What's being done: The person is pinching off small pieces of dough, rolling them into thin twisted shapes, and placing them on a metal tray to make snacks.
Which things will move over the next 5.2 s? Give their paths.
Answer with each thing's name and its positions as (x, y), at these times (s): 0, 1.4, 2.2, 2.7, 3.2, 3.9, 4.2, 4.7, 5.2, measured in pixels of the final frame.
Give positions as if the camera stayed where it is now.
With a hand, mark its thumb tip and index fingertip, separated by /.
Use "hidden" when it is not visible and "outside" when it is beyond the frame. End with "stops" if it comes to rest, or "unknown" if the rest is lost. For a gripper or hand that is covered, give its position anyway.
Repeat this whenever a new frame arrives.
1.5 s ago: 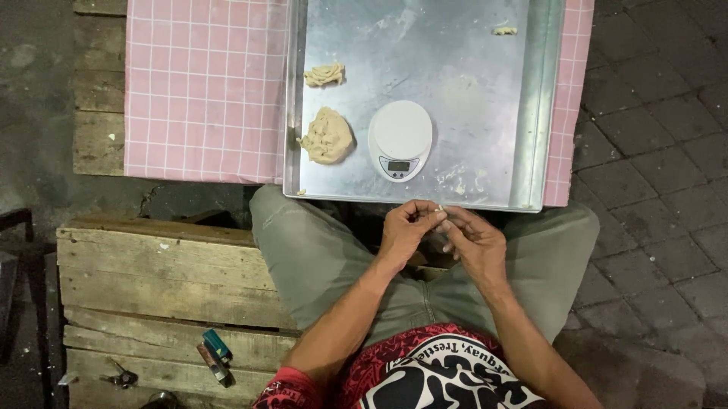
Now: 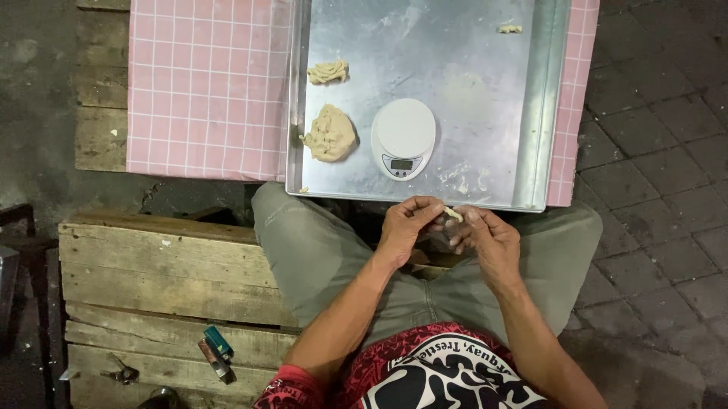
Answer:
small twisted dough stick: (453, 214) (454, 209) (513, 80) (485, 36) (504, 34) (517, 36) stops
left hand: (440, 206)/(440, 204) (445, 209)/(442, 204) (507, 84)/(516, 76) (476, 59)/(470, 39) (500, 39)/(502, 32) (519, 44)/(508, 41) (510, 46)/(501, 42) stops
right hand: (471, 211)/(459, 209) (458, 215)/(460, 204) (525, 142)/(565, 134) stops

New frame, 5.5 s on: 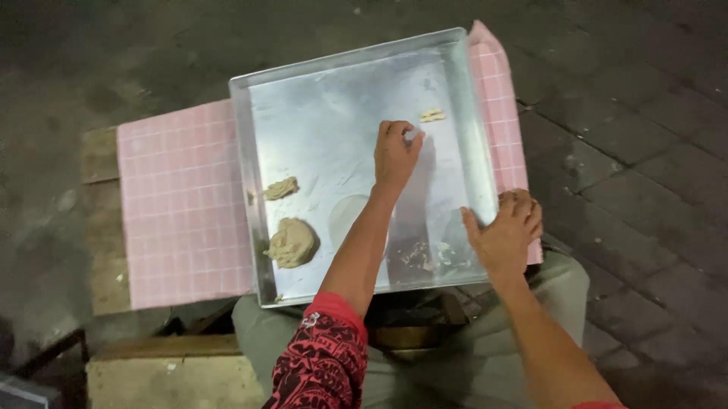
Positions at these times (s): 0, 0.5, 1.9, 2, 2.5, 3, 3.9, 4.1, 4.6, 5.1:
small ragged dough lump: (283, 188) (287, 186) (391, 311) (391, 313) (366, 302) (287, 241) hidden hidden hidden hidden
small pinch of dough: hidden hidden hidden hidden (421, 296) (406, 301) (401, 308) (400, 309) (400, 304) (371, 274)
left hand: (418, 134)/(407, 132) (289, 194)/(283, 185) (397, 317)/(399, 294) (394, 318)/(397, 290) (376, 297)/(378, 286) (299, 242)/(283, 216) (394, 305)/(404, 306) (394, 306)/(405, 308) (394, 299)/(400, 304) (373, 279)/(367, 268)
right hand: (463, 211)/(506, 198) (461, 213)/(507, 197) (405, 300)/(412, 290) (404, 300)/(412, 289) (422, 289)/(416, 289) (406, 304)/(409, 289) (407, 310)/(405, 298) (404, 312)/(404, 304) (405, 308)/(403, 292) (417, 298)/(421, 285)

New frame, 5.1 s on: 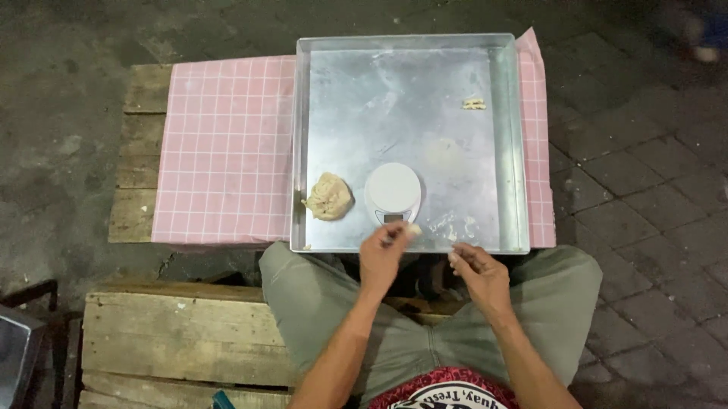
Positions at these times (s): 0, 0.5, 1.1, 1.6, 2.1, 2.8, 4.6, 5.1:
small pinch of dough: (412, 229) (390, 193) (438, 263) (443, 259) (436, 256) (438, 255) (447, 269) (447, 259)
left hand: (414, 234)/(407, 225) (387, 192)/(382, 180) (433, 259)/(435, 259) (438, 264)/(439, 252) (437, 257)/(433, 248) (436, 255)/(434, 247) (424, 254)/(459, 248) (440, 247)/(462, 248)
right hand: (452, 257)/(455, 248) (458, 258)/(459, 251) (447, 264)/(448, 255) (448, 264)/(450, 258) (444, 259)/(446, 257) (442, 259)/(444, 252) (447, 281)/(453, 218) (454, 253)/(466, 217)

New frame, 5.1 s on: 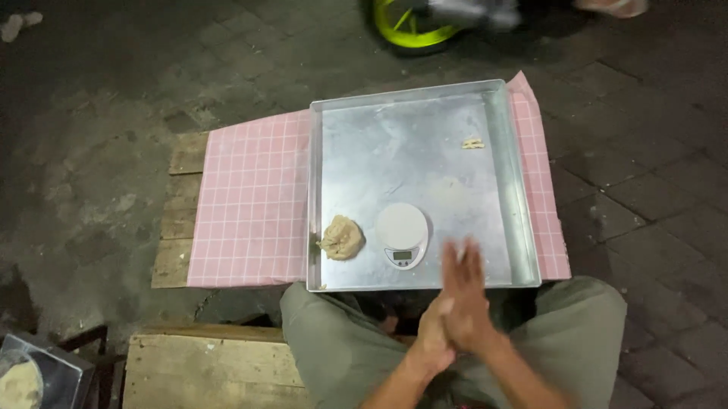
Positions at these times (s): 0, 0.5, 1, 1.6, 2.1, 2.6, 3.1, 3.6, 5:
left hand: (443, 280)/(465, 280) (462, 282)/(463, 276) (452, 240)/(461, 222) (472, 160)/(445, 136) (486, 194)/(455, 168) (499, 214)/(454, 186) (497, 207)/(460, 174) (490, 179)/(460, 148) (504, 230)/(470, 191)
right hand: (453, 285)/(460, 249) (500, 234)/(527, 202) (510, 216)/(546, 208) stops

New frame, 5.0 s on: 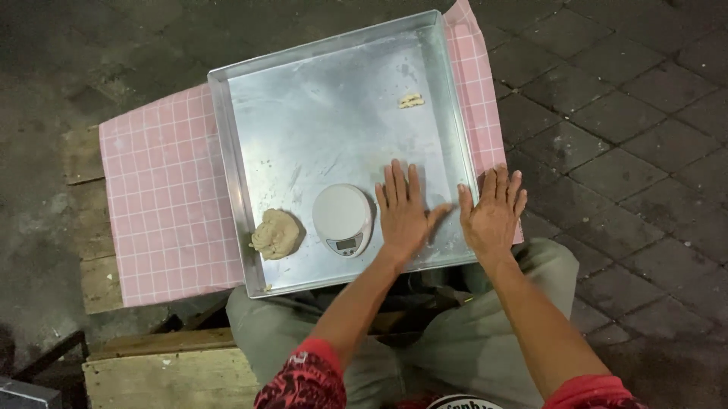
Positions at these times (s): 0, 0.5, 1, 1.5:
small pinch of dough: hidden (399, 169) (407, 217) (394, 277)
left hand: (452, 203)/(411, 162) (388, 173)/(384, 154) (407, 216)/(406, 213) (389, 285)/(391, 288)
right hand: (461, 187)/(491, 172) (464, 186)/(492, 173) (430, 232)/(433, 230) (408, 276)/(409, 274)

